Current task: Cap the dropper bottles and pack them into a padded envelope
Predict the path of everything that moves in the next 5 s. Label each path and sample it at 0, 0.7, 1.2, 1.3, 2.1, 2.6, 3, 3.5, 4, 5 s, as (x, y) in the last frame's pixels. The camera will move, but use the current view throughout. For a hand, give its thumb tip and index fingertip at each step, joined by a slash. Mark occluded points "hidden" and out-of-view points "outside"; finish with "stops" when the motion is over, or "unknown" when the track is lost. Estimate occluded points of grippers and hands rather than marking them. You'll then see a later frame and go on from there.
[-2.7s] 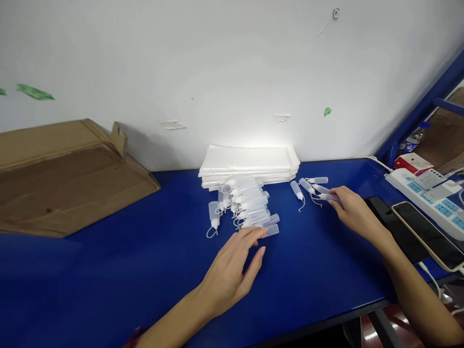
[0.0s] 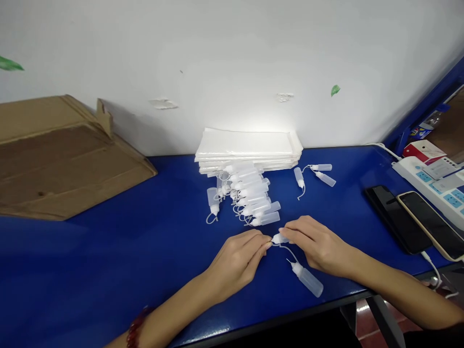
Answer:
translucent dropper bottle: (286, 238) (288, 234) (284, 239) (284, 239) (262, 199) stops
translucent dropper bottle: (308, 279) (308, 279) (308, 279) (308, 279) (289, 273) (303, 231) (296, 236) (292, 237) (294, 238) (292, 241)
left hand: (269, 242)/(275, 246) (264, 243)/(269, 236) (263, 246)/(272, 248) (263, 245)/(271, 247) (244, 210)/(246, 203) (254, 228)/(263, 220) (263, 232)/(266, 244) (267, 242)/(273, 254) (268, 244)/(274, 255) (268, 246)/(276, 254)
right hand: (300, 235)/(280, 234) (302, 231)/(283, 228) (299, 239)/(279, 234) (297, 238)/(279, 234) (283, 277)/(292, 271) (297, 233)/(297, 230) (290, 241)/(288, 236) (288, 242)/(285, 235) (294, 239)/(284, 238) (296, 242)/(283, 239)

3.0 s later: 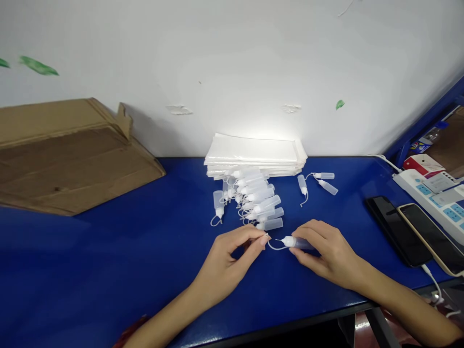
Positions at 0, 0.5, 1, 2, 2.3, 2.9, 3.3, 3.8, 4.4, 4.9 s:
translucent dropper bottle: (299, 243) (295, 244) (297, 244) (295, 248) (293, 246) (292, 251) (292, 251) (291, 256) (264, 191) (284, 186)
left hand: (267, 238)/(270, 249) (271, 247)/(276, 260) (272, 250)/(277, 262) (272, 252)/(279, 260) (271, 252)/(279, 260) (272, 255)/(278, 266) (271, 256)/(281, 258) (272, 259)/(278, 270) (242, 211)/(247, 204) (242, 223)/(247, 208)
right hand: (293, 247)/(291, 243) (291, 249)/(289, 241) (297, 246)/(288, 244) (299, 249)/(287, 245) (297, 247)/(286, 244) (297, 251)/(284, 251) (299, 253)/(283, 252) (300, 254)/(282, 255) (315, 200)/(303, 187) (312, 193)/(301, 192)

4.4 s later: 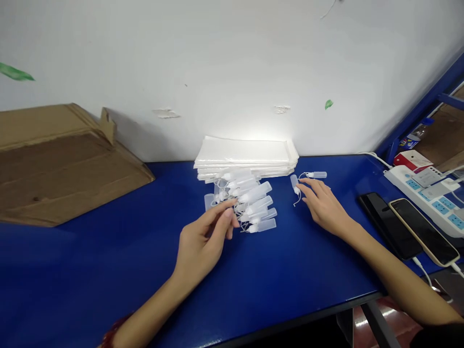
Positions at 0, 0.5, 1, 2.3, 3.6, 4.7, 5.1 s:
translucent dropper bottle: (256, 192) (277, 187) stops
translucent dropper bottle: (295, 184) (301, 190) (289, 227) (288, 245) (284, 250) (278, 230) (279, 230)
left hand: (233, 213)/(239, 206) (233, 225)/(239, 210) (253, 240)/(262, 224) (261, 252)/(277, 247) (264, 258)/(276, 260) (259, 244)/(261, 249) (256, 241)/(260, 247)
right hand: (308, 199)/(296, 187) (305, 192)/(295, 192) (287, 228)/(273, 232) (277, 246)/(280, 263) (272, 253)/(284, 268) (283, 235)/(278, 236) (282, 233)/(279, 233)

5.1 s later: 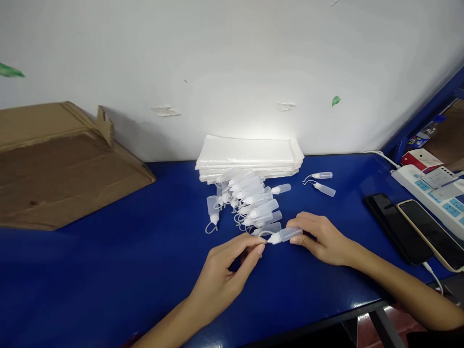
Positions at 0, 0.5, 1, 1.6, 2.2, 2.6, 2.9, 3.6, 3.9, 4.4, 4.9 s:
translucent dropper bottle: (286, 235) (299, 204) (294, 205) stops
translucent dropper bottle: (323, 175) (323, 175) (323, 176) (330, 172) (293, 225) (289, 230) (289, 235) (285, 242) (283, 244) (283, 246) (294, 215)
left hand: (262, 246)/(266, 252) (258, 242)/(262, 241) (260, 244)/(264, 232) (264, 248)/(270, 240) (263, 241)/(271, 248) (266, 243)/(270, 256) (265, 237)/(264, 259) (266, 241)/(269, 260) (267, 246)/(268, 266) (268, 246)/(263, 270) (259, 232)/(262, 236)
right hand: (289, 238)/(285, 237) (301, 208)/(295, 195) (330, 178)/(319, 172) (330, 177)/(323, 172) (303, 224)/(290, 221) (302, 227)/(290, 224) (300, 231)/(287, 229) (298, 241)/(283, 234) (298, 242)/(281, 236) (293, 246)/(278, 240) (300, 218)/(290, 211)

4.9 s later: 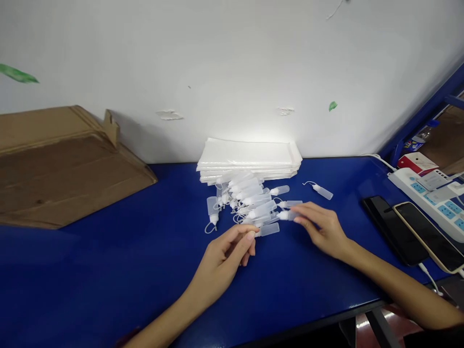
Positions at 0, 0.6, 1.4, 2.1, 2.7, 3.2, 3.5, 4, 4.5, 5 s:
translucent dropper bottle: (290, 215) (293, 197) stops
translucent dropper bottle: (323, 191) (318, 195) (310, 201) (289, 232) (285, 240) stops
left hand: (256, 232)/(259, 236) (251, 230)/(254, 225) (256, 235)/(261, 236) (264, 249)/(268, 256) (264, 247)/(269, 257) (262, 247)/(269, 257) (261, 246)/(268, 257) (260, 247)/(266, 259) (263, 248)/(267, 261) (264, 248)/(267, 260)
right hand: (297, 219)/(287, 212) (303, 196)/(294, 191) (307, 204)/(300, 197) (291, 238)/(281, 230) (289, 244)/(278, 236) (289, 246)/(277, 238) (288, 247)/(277, 238) (289, 246)/(276, 238) (292, 247)/(274, 244) (299, 245)/(275, 245)

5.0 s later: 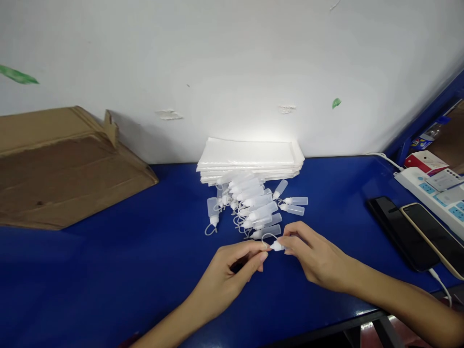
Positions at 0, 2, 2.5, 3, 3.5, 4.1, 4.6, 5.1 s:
translucent dropper bottle: (285, 246) hidden (280, 213) (280, 213) hidden hidden hidden hidden
white padded envelope: (250, 153) (250, 153) (250, 151) (274, 168) (342, 266) (337, 190) (332, 191) (331, 200)
left hand: (266, 252)/(268, 264) (252, 240)/(258, 249) (255, 234)/(257, 246) (217, 217)/(231, 226) (286, 197)/(286, 192) (310, 192)/(313, 191) (278, 188)/(276, 183) (252, 213)/(244, 215)

